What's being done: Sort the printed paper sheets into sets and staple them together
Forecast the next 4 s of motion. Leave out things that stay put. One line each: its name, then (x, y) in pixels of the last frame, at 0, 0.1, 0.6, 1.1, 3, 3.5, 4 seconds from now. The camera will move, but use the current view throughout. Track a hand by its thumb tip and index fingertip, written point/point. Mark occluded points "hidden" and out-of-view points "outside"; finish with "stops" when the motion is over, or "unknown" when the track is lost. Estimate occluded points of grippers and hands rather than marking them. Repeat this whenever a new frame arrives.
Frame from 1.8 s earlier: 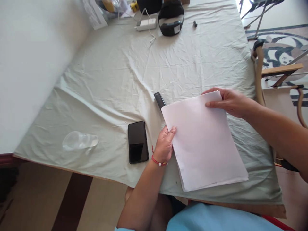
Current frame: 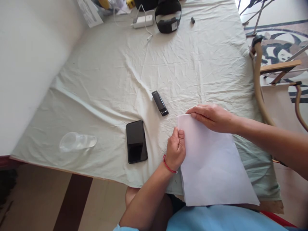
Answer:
stack of white printed paper sheets: (215, 161) (214, 161) (214, 163) (214, 166) (201, 143) (192, 153) (192, 123)
left hand: (183, 129)/(184, 135) (183, 129)/(184, 136) (183, 128)/(184, 138) (177, 129)/(176, 144) (164, 115)/(166, 122) (154, 122)/(158, 130) (169, 128)/(172, 129)
right hand: (192, 115)/(187, 116) (191, 115)/(191, 120) (190, 117)/(198, 123) (190, 121)/(195, 126) (173, 111)/(158, 111) (199, 109)/(196, 109) (205, 90)/(202, 84)

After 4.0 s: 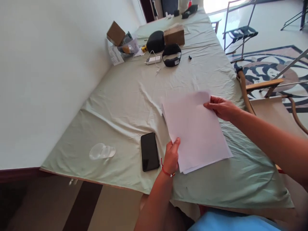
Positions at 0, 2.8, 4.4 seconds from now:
stack of white printed paper sheets: (196, 132) (192, 125) (191, 126)
left hand: (178, 137)/(180, 139) (172, 134)/(172, 134) (171, 132)/(172, 133)
right hand: (203, 106)/(201, 102) (202, 112)/(203, 107) (201, 112)/(200, 107)

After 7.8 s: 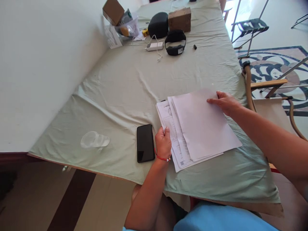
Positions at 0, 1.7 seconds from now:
right hand: (206, 101)/(208, 98) (199, 106)/(198, 103)

